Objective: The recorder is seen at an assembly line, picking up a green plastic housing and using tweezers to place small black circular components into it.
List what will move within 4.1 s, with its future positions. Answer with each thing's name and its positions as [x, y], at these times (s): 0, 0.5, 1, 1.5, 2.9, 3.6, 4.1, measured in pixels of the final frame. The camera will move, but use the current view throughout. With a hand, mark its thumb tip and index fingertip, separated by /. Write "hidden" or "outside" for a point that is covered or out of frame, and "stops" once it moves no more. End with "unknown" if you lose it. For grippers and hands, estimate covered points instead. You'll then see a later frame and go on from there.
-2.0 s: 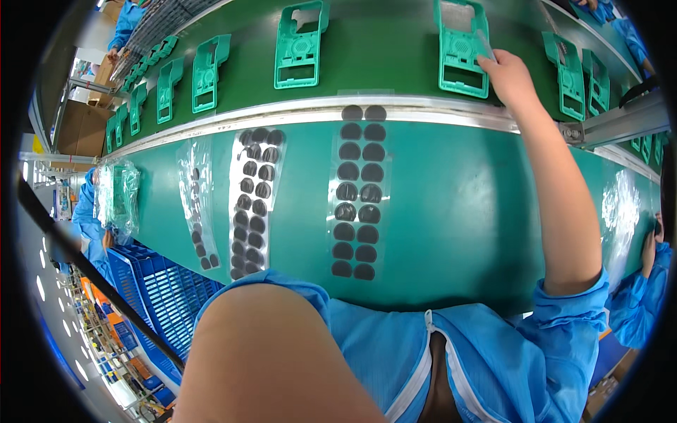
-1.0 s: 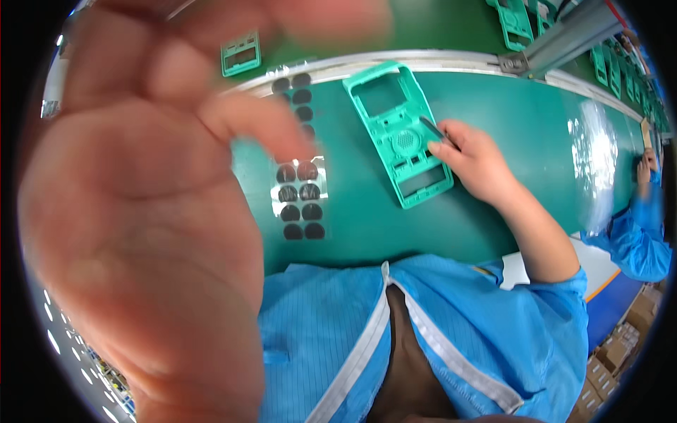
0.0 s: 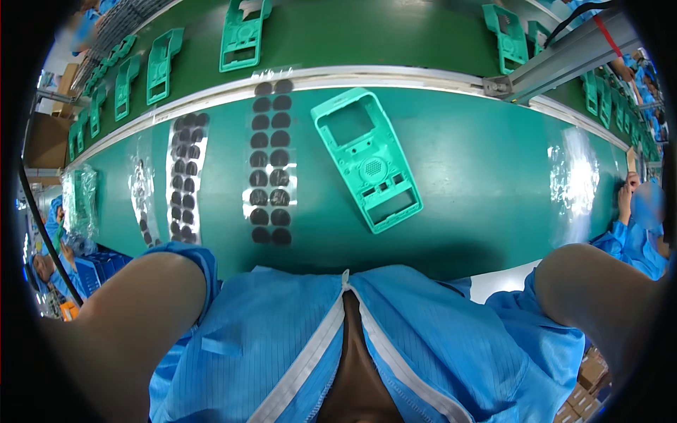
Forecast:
green plastic housing: [368, 161] [368, 161] [368, 161] [360, 164] [346, 156] stops
metal tweezers: hidden hidden hidden [397, 194] [395, 115] [332, 102] [335, 106]
clear sheet of black round pads: [271, 164] [271, 164] [271, 164] [271, 164] [269, 170] [264, 210] [268, 216]
black round pad: [284, 87] [284, 87] [284, 87] [284, 87] [291, 94] [310, 167] [306, 175]

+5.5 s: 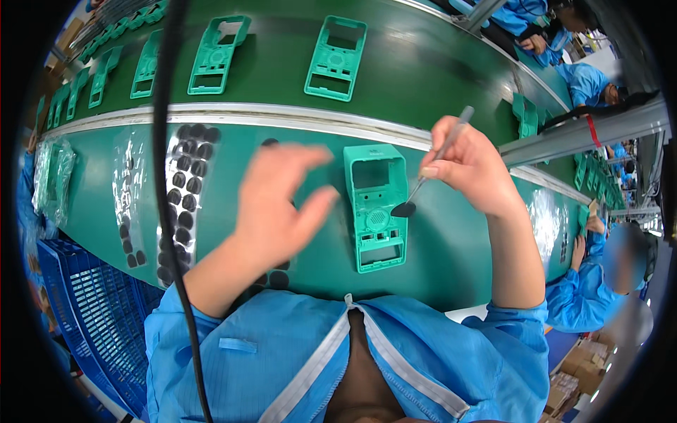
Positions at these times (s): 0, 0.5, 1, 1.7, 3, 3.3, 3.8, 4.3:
metal tweezers: [439, 154] [408, 177] [398, 183] [394, 182] [393, 181] [393, 181] [392, 180] [400, 186]
black round pad: [403, 209] [373, 225] [366, 227] [365, 227] [364, 224] [364, 224] [365, 224] [363, 237]
left hand: [327, 199]/[316, 141] [344, 243]/[355, 193] [344, 246]/[357, 208] [344, 246]/[357, 220] [341, 249]/[354, 234] [342, 248]/[357, 237] [339, 249]/[356, 238] [343, 246]/[351, 220]
right hand: [424, 167]/[435, 146] [388, 192]/[403, 178] [381, 198]/[394, 184] [379, 198]/[392, 186] [378, 198]/[391, 186] [377, 198]/[390, 186] [377, 199]/[389, 187] [381, 204]/[397, 188]

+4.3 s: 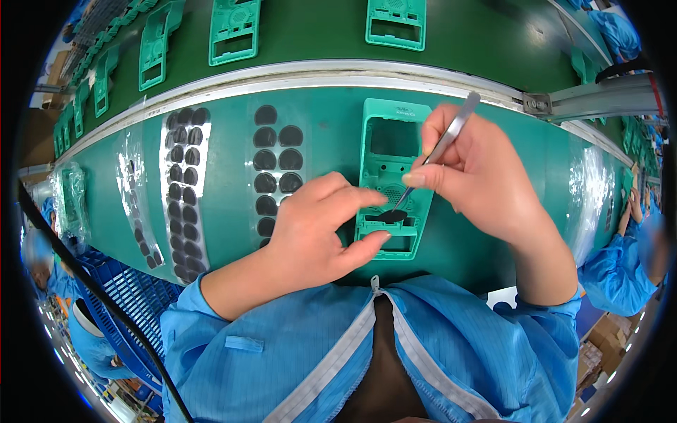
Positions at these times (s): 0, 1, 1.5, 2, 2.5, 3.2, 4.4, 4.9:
metal tweezers: [438, 149] [453, 179] [481, 171] [444, 168] [445, 167] hidden [445, 168] [446, 168]
black round pad: [392, 216] [382, 219] [403, 207] [394, 202] [395, 202] hidden [393, 202] [393, 200]
left hand: [369, 227]/[375, 197] [372, 229]/[373, 215] [362, 217]/[368, 168] [367, 222]/[378, 175] stops
right hand: [413, 175]/[433, 152] [429, 193]/[450, 170] [451, 181]/[477, 164] [420, 176]/[439, 165] [419, 177]/[437, 168] unknown

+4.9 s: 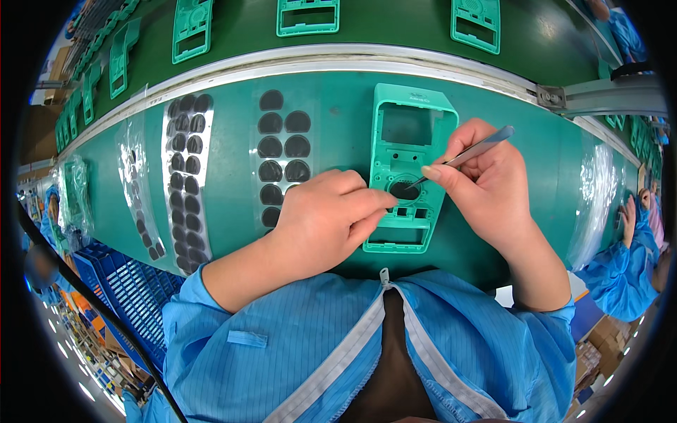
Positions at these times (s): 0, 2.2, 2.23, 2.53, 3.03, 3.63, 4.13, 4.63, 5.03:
green plastic housing: [407, 170] [411, 172] [411, 172] [412, 172] [413, 173] [414, 177] [423, 185] [623, 141] [560, 43]
metal tweezers: [460, 158] [460, 158] [460, 158] [456, 157] [454, 155] [528, 159] [433, 186] [465, 136] [487, 95]
left hand: [371, 215]/[389, 200] [364, 219]/[395, 199] [364, 219]/[395, 198] [361, 223]/[401, 196] [353, 221]/[403, 197] [360, 216]/[402, 185] [368, 223]/[407, 187] [290, 190]/[267, 131] [306, 199]/[274, 145]
right hand: [430, 168]/[450, 163] [427, 170]/[445, 161] [427, 171]/[445, 161] [426, 173]/[443, 159] [425, 172]/[443, 160] [496, 160]/[492, 147] [433, 205]/[445, 198] [612, 160]/[609, 156] [576, 78]/[581, 79]

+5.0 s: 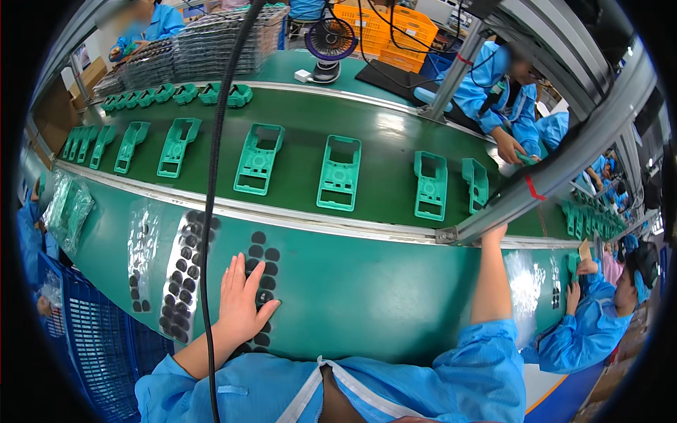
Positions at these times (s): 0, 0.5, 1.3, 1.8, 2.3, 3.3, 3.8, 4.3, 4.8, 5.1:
green plastic housing: [476, 185] [463, 190] stops
metal tweezers: [396, 243] [413, 211] [406, 277] [347, 257] [328, 238] [331, 245] [321, 240] [307, 316] [382, 236] [376, 247]
clear sheet of black round pads: [262, 291] [260, 282] [278, 299] [293, 307] [284, 303] [281, 306] [280, 311] [281, 311] [273, 279] [273, 279]
green plastic housing: [340, 172] [340, 172] [340, 172] [340, 172] [340, 172] [340, 172] [340, 172] [340, 172] [340, 172] [344, 281]
black round pad: [258, 238] [265, 226] [277, 235] [307, 243] [303, 257] [306, 274] [301, 278] [331, 277] [360, 275] [350, 282]
left hand: [275, 305]/[261, 265] [265, 283]/[259, 243] [265, 273]/[271, 254] [296, 254]/[300, 250] [292, 268]/[306, 248] [291, 263]/[306, 267] [292, 266]/[305, 270] [281, 250]/[293, 256] [321, 317]/[331, 287] [324, 332]/[330, 318]
right hand: [488, 209]/[494, 207] [405, 219]/[405, 216] [389, 284]/[389, 273] [349, 246]/[336, 259] [316, 244]/[321, 234] [319, 255]/[325, 245] [312, 249]/[320, 242] [307, 308]/[301, 308] [372, 247]/[377, 234] [364, 257]/[371, 247]

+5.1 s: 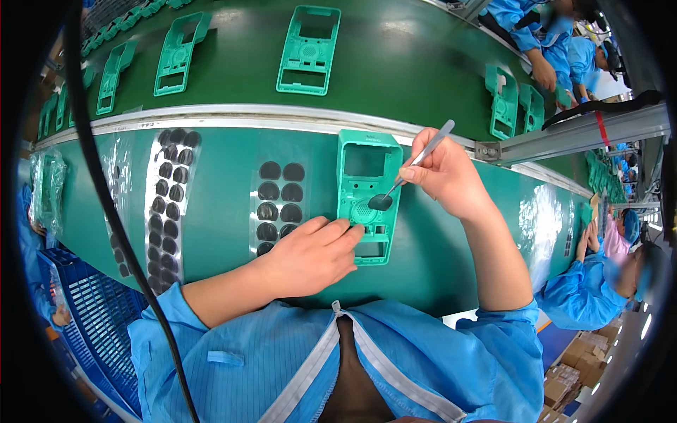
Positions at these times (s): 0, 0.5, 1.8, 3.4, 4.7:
metal tweezers: [420, 158] [400, 187] [396, 183] stops
black round pad: [380, 202] [360, 225] stops
left hand: [345, 268]/[353, 251] [333, 249]/[338, 233] [331, 249]/[336, 236] [334, 251]/[347, 236] [333, 251]/[347, 237]
right hand: [402, 171]/[413, 157] [381, 201]/[393, 186] [380, 202]/[389, 186] stops

